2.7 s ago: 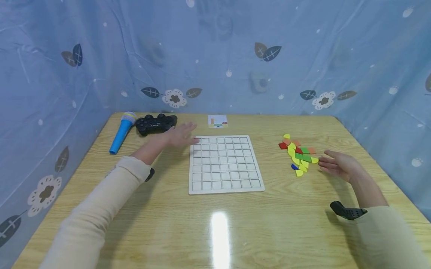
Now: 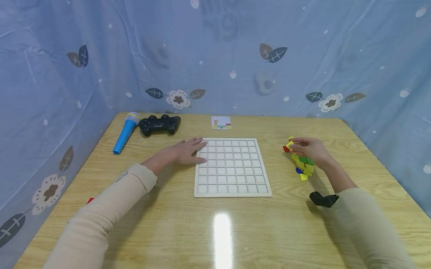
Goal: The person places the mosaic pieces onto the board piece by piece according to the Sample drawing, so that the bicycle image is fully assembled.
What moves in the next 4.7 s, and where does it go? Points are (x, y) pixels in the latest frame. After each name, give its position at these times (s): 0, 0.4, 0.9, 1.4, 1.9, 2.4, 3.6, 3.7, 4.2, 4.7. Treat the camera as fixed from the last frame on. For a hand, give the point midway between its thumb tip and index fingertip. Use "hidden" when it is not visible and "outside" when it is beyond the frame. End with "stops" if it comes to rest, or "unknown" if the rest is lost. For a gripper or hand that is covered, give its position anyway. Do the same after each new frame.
yellow quarter-circle mosaic piece: (290, 145) (269, 143) (245, 148) (229, 149) (222, 153) stops
right hand: (292, 143) (271, 141) (247, 147) (230, 149) (222, 152) (220, 151) (277, 137) (284, 137) (313, 134) (317, 137)

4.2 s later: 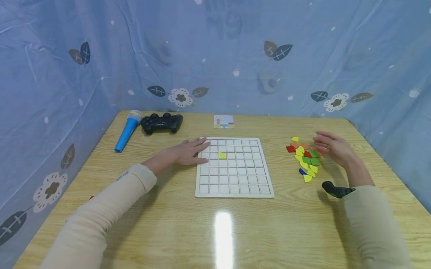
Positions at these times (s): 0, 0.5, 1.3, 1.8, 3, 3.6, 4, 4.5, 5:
orange square mosaic piece: (317, 152) (317, 152) (322, 154) (322, 155) (295, 146) (261, 149) (242, 149) (225, 153) (218, 155)
right hand: (318, 134) (322, 137) (323, 151) (321, 152) (299, 143) (265, 146) (245, 148) (226, 150) (219, 152)

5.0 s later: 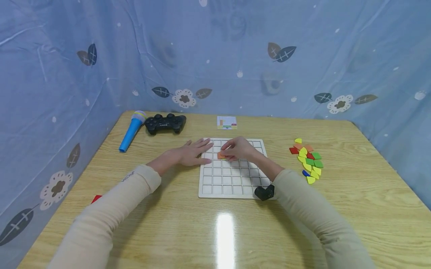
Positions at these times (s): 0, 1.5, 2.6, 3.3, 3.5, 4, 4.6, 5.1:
orange square mosaic piece: (308, 148) (308, 148) (308, 148) (308, 148) (309, 148) (309, 148) (305, 144) (289, 149)
right hand: (222, 153) (257, 142) (313, 135) (309, 144) (309, 144) (309, 146) (307, 142) (292, 146)

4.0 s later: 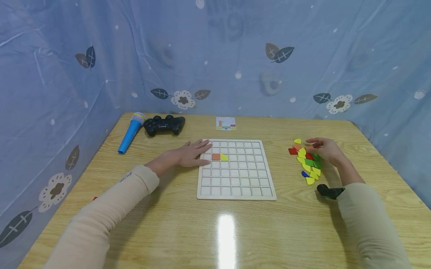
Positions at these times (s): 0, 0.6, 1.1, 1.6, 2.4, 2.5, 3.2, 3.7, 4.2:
orange square mosaic piece: (309, 149) (304, 145) (289, 150) (268, 156) (236, 165) (231, 165) (217, 164) stops
right hand: (309, 146) (308, 142) (292, 147) (272, 154) (237, 163) (231, 162) (219, 162) (217, 162) (225, 158)

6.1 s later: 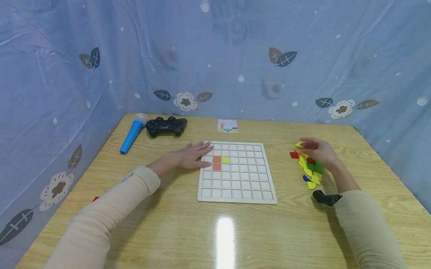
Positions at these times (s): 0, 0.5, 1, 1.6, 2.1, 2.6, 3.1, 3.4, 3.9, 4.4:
orange square mosaic piece: (299, 151) (298, 150) (297, 150) (295, 147) (284, 148) (266, 156) (248, 166) (237, 171) (224, 173) (219, 173)
right hand: (303, 146) (299, 148) (296, 146) (297, 143) (287, 147) (270, 155) (251, 165) (240, 170) (227, 172) (221, 172)

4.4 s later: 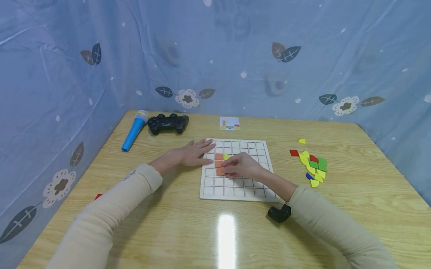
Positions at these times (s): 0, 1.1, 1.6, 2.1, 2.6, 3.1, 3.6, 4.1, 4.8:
right hand: (223, 170) (228, 166) (247, 162) (277, 154) (307, 156) (318, 166) (318, 178) (316, 183) (316, 181)

